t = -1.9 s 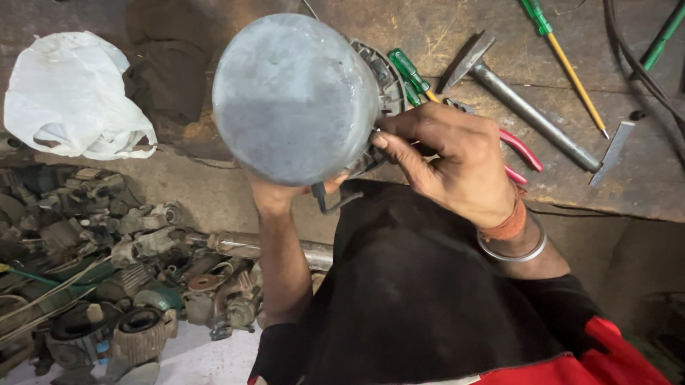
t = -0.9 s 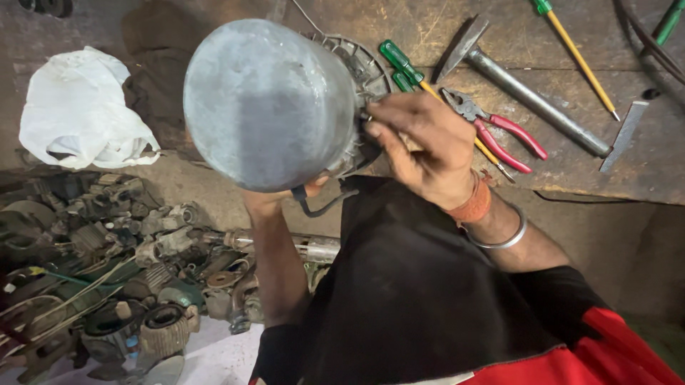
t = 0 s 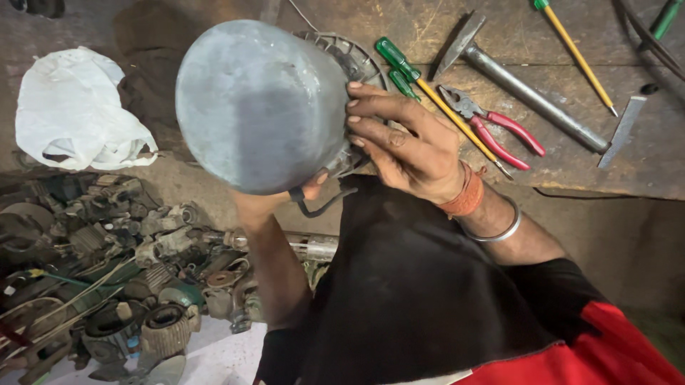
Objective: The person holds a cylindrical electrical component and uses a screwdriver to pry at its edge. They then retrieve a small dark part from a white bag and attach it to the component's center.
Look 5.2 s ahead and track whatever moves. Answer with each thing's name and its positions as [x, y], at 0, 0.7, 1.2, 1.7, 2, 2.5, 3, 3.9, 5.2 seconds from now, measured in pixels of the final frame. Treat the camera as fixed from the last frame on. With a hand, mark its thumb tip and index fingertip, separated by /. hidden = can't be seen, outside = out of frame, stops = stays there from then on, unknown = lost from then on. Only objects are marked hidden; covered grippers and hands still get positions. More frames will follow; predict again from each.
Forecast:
electric motor with grey cylindrical cover: [272, 107] [282, 97] [278, 101] [278, 103] [278, 97] [282, 91] [287, 93] [309, 78] [384, 39]
left hand: [331, 179]/[268, 104] [324, 175]/[251, 111] [335, 171]/[246, 114] [339, 171]/[243, 114] [343, 170]/[241, 114] [346, 158]/[227, 109] [353, 154]/[210, 97] [368, 136]/[234, 73] [236, 57]/[226, 56]
right hand: [354, 136]/[352, 120] [366, 129]/[364, 110] [368, 126]/[361, 105] [359, 130]/[362, 112] [359, 117]/[375, 117] [369, 105]/[379, 115] [381, 98]/[384, 111] [408, 78]/[407, 92] [482, 35]/[469, 58]

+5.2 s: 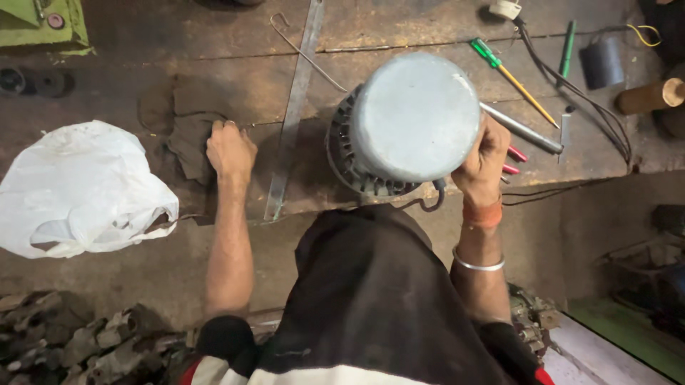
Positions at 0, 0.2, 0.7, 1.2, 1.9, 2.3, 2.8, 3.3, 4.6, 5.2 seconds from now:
electric motor with grey cylindrical cover: [407, 122] [406, 110] [406, 110] [424, 84] [428, 73] [430, 74] [425, 76] [435, 83] [432, 87] [440, 83]
small metal screw: hidden hidden hidden [473, 197] [454, 151] [466, 142] [465, 140] [464, 146] hidden [460, 145]
left hand: [245, 129]/[236, 128] [266, 133]/[262, 137] [379, 227]/[382, 207] [420, 156]/[367, 51] [422, 147]/[376, 69] [414, 151]/[375, 73] [412, 153]/[394, 77] [421, 157]/[406, 70] [425, 160]/[406, 79] [431, 155]/[409, 74]
right hand: [477, 114]/[465, 129] [499, 141]/[480, 157] [409, 233]/[416, 221] [474, 202]/[482, 191] [456, 158]/[462, 149] [465, 151]/[476, 143] [464, 149]/[478, 143] [461, 150]/[477, 148] [466, 149]/[468, 152] [457, 154]/[472, 147]

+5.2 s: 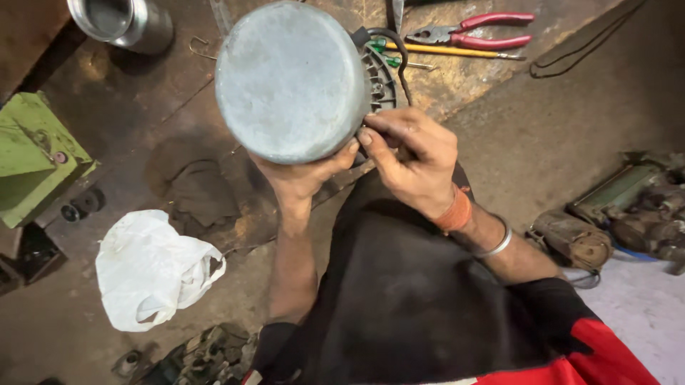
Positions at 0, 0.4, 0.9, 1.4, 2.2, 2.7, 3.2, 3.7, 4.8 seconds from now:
electric motor with grey cylindrical cover: [299, 84] [303, 78] [301, 80] [303, 85] [307, 91] [304, 97] [307, 95] [300, 92] [209, 136]
left hand: [353, 144]/[279, 88] [351, 140]/[267, 87] [350, 141]/[268, 90] [355, 143]/[260, 103] [360, 147]/[286, 97] [361, 148]/[295, 104] [366, 147]/[297, 99] [367, 142]/[287, 92] [371, 157]/[251, 148]
right hand: [368, 134]/[375, 119] [373, 126]/[379, 115] [376, 122]/[381, 112] [373, 123]/[378, 113] [376, 115]/[380, 126] [372, 133]/[377, 119] [383, 114]/[392, 126] [390, 108]/[389, 118] [409, 82]/[402, 77]

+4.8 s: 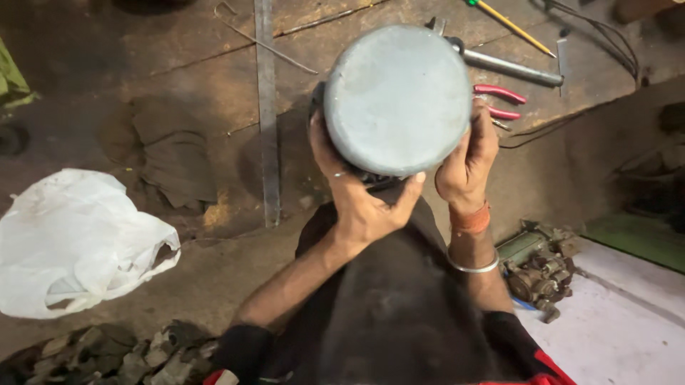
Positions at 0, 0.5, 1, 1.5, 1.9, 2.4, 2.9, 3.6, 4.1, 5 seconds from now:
electric motor with grey cylindrical cover: [396, 104] [329, 143] [378, 112] [403, 86] [403, 86] [403, 86] [403, 86] [539, 70] [481, 63] [515, 74]
small metal screw: hidden hidden hidden hidden hidden hidden [438, 186] [509, 152] [515, 140] [516, 140]
dark brown rag: [174, 155] [174, 155] [174, 155] [175, 145] [158, 134] [169, 132] stops
left hand: [424, 177]/[318, 125] [296, 168]/[284, 152] [239, 128]/[231, 132] [228, 124]/[219, 124] [216, 110]/[206, 108] [280, 138]/[278, 136] [429, 188]/[431, 199] [471, 144]/[464, 10] [431, 134]/[424, 55] [453, 146]/[444, 26]
right hand: [469, 124]/[458, 116] [476, 122]/[494, 64] [492, 45]/[488, 43] [522, 151]/[501, 171] [503, 160]/[486, 181] [465, 177]/[458, 185] [438, 192]/[453, 185] [508, 161]/[518, 154] [507, 146]/[529, 143] [506, 144]/[532, 143]

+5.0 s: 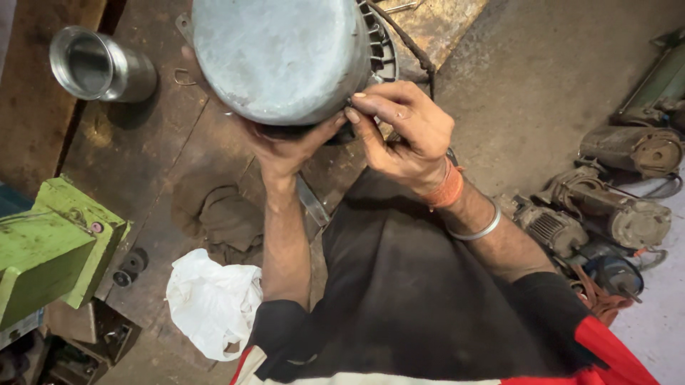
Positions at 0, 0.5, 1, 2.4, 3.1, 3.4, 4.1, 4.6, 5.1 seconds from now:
electric motor with grey cylindrical cover: [287, 53] [289, 54] [362, 55] [376, 44] [371, 46] [349, 52] [282, 72] [278, 72] [275, 68]
small metal screw: [350, 102] [351, 107] [393, 82] [372, 99] [372, 106] hidden hidden hidden hidden
left hand: [342, 126]/[203, 79] [321, 135]/[183, 55] [337, 130]/outside [347, 112]/outside [350, 117]/outside [349, 121]/outside [345, 133]/outside [341, 136]/outside [342, 132]/outside
right hand: [352, 108]/[362, 95] [359, 114]/[366, 102] [398, 84]/[410, 75] [369, 105]/[387, 92] [365, 109]/[382, 97] [371, 104]/[379, 102] [365, 110]/[371, 107] [362, 101]/[367, 112] [355, 106]/[361, 106]

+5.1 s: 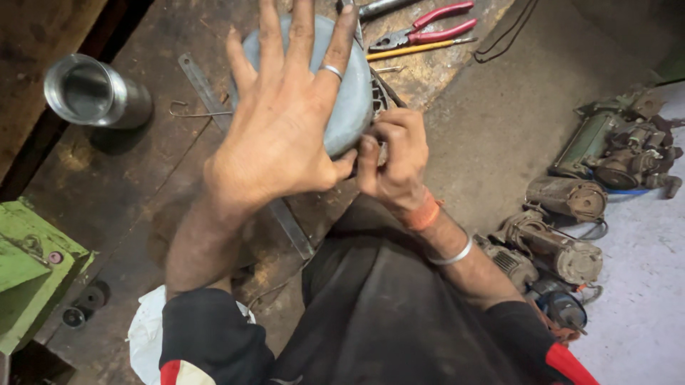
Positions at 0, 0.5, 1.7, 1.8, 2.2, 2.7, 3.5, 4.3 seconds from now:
electric motor with grey cylindrical cover: [332, 91] [285, 93] [292, 85] [304, 81] [292, 71] [286, 78] [283, 84] [294, 92]
long yellow flat screwdriver with green handle: [401, 51] [385, 57] [563, 162] [564, 196] [499, 260] [495, 241] [492, 232] [489, 245]
left hand: [354, 152]/[342, 2] [356, 139]/[350, 98] [355, 128]/[363, 103] [360, 138]/[350, 101] [358, 124]/[342, 96] [355, 127]/[335, 98] [359, 123]/[334, 99] [411, 204]/[429, 198]
right hand: [368, 131]/[373, 131] [389, 60]/[381, 43] [569, 171]/[553, 151] [589, 233]/[559, 200] [611, 354]/[573, 329] [621, 299]/[547, 278] [619, 294]/[540, 282] [555, 285]/[531, 267]

